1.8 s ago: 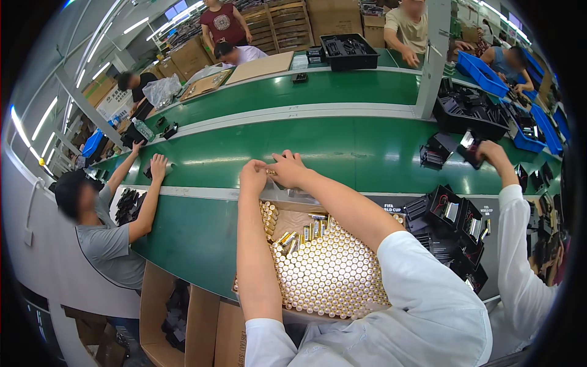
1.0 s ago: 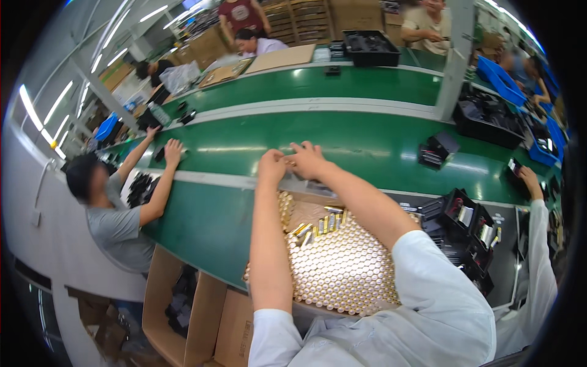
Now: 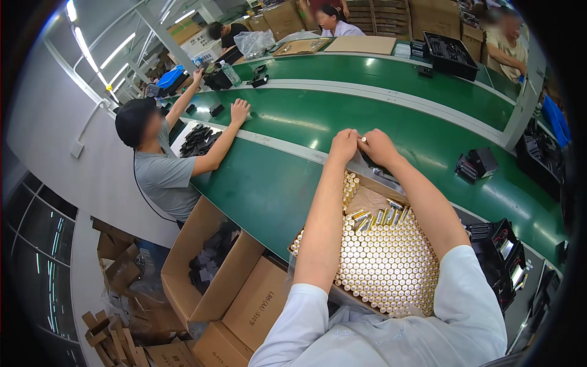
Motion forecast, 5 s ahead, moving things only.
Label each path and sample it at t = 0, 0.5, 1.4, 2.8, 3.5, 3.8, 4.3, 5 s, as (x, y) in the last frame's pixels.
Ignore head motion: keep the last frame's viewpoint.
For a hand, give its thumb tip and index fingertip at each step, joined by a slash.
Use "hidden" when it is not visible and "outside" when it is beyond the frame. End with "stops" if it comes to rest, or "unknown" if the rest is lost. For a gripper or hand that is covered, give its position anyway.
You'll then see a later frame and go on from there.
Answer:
small bunch of gold and silver batteries: (362, 139) (374, 133) (367, 134) (355, 150) (381, 96) (384, 104) (381, 115) (375, 121)
black plastic housing with battery holder: (476, 165) (476, 165) (476, 165) (427, 126) (388, 112) (396, 112) (390, 117) (386, 126)
left hand: (353, 133)/(357, 140) (359, 147)/(354, 149) (354, 126)/(355, 130) (381, 109)/(381, 112) (362, 98)/(360, 95) (381, 98)/(376, 97) (369, 102)/(362, 99) (375, 114)/(363, 106)
right hand: (358, 142)/(368, 152) (369, 132)/(373, 144) (361, 140)/(361, 140) (352, 157)/(355, 156) (379, 105)/(374, 109) (379, 113)/(385, 118) (380, 110)/(379, 117) (393, 104)/(389, 101)

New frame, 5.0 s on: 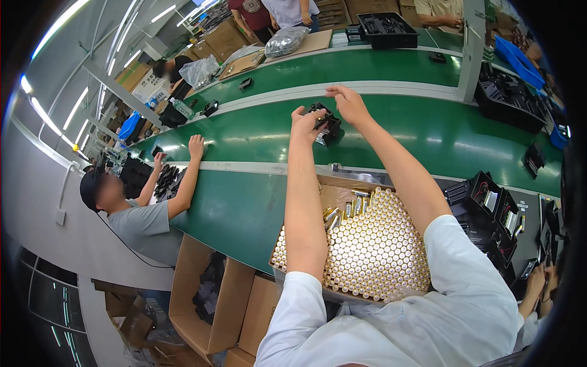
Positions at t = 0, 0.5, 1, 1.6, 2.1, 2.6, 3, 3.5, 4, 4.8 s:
black plastic housing with battery holder: (324, 123) (320, 123) (314, 123) (322, 125) (315, 131) (280, 136) (219, 160) stops
left hand: (317, 111)/(305, 107) (318, 118)/(306, 105) (310, 117)/(300, 107) (318, 115)/(315, 106) (310, 121)/(308, 112) (311, 128)/(304, 122) (289, 112)/(283, 109) (109, 292)/(77, 264) (135, 337)/(129, 335) (156, 355)/(140, 363)
right hand: (330, 97)/(326, 95) (335, 110)/(337, 113) (333, 142)/(337, 143) (327, 113)/(330, 109) (324, 135)/(332, 134) (322, 143)/(329, 142) (328, 135)/(332, 136) (326, 139)/(329, 141) (326, 143)/(328, 144) (322, 144)/(324, 144)

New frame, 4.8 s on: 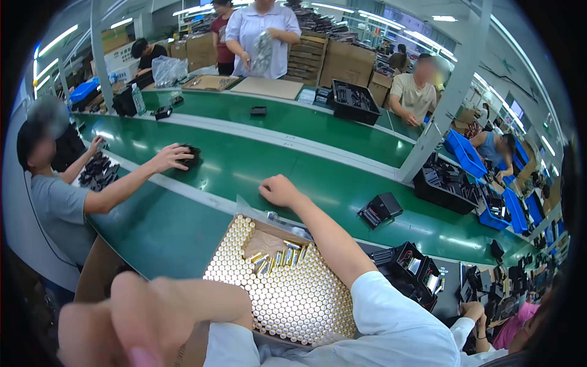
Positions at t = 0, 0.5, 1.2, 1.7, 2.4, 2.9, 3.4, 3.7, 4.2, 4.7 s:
handful of gold and silver batteries: hidden hidden hidden hidden (290, 255) (278, 258) (258, 259) (262, 248) (266, 196) (274, 155)
right hand: (265, 190)/(266, 191) (264, 189)/(265, 191) (264, 191)/(265, 192) (255, 196)/(262, 200) (295, 252)/(295, 248) (296, 252)/(285, 250) (288, 256)/(281, 253) (280, 253)/(276, 247) (265, 194)/(267, 200) (273, 155)/(271, 161)

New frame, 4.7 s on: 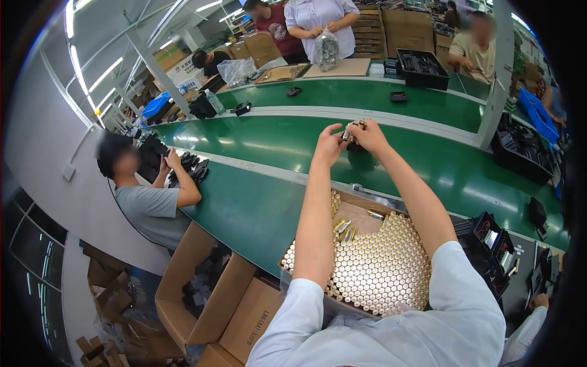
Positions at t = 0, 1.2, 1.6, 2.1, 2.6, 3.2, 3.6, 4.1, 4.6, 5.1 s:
black plastic housing with battery holder: (356, 146) (368, 142) (365, 142) (369, 142) (361, 141) (362, 148) (351, 148) (391, 145) (402, 152) (340, 162)
handful of gold and silver batteries: (352, 130) (370, 117) (374, 126) (378, 130) (376, 125) (372, 136) (372, 132) (417, 142) (421, 144) (345, 165)
left hand: (343, 131)/(343, 127) (359, 117)/(359, 116) (349, 125)/(347, 122) (354, 139)/(349, 127) (360, 145)/(347, 129) (357, 143)/(347, 131) (346, 139)/(334, 140) (334, 141)/(324, 133) (337, 146)/(324, 130) (332, 144)/(322, 135)
right hand: (351, 130)/(350, 136) (365, 124)/(378, 127) (361, 134)/(362, 131) (363, 135)/(374, 138) (362, 129)/(369, 135) (363, 134)/(363, 134) (355, 138)/(358, 138) (351, 154)/(347, 149) (350, 155)/(349, 151) (349, 190)/(351, 188)

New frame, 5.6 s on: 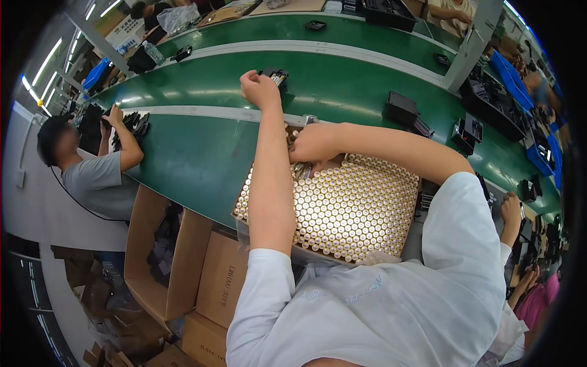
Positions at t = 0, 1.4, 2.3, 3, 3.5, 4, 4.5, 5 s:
handful of gold and silver batteries: (301, 168) (303, 47) (360, 24) (333, 44) (313, 53) (310, 56) (306, 58) (303, 60)
black plastic housing with battery holder: (405, 113) (405, 113) (405, 113) (343, 64) (340, 73) (316, 82) (300, 76) (300, 78)
left hand: (261, 78)/(255, 73) (282, 76)/(284, 72) (356, 115)/(351, 117) (303, 58)/(309, 61) (299, 55)/(318, 59) (288, 66)/(299, 69) (282, 68)/(294, 69) (287, 65)/(297, 66)
right hand: (311, 169)/(301, 158) (295, 38)/(291, 43) (351, 11)/(340, 16) (323, 53)/(335, 58) (309, 61)/(318, 57) (308, 80)/(317, 82) (310, 87)/(317, 88) (300, 68)/(309, 77)

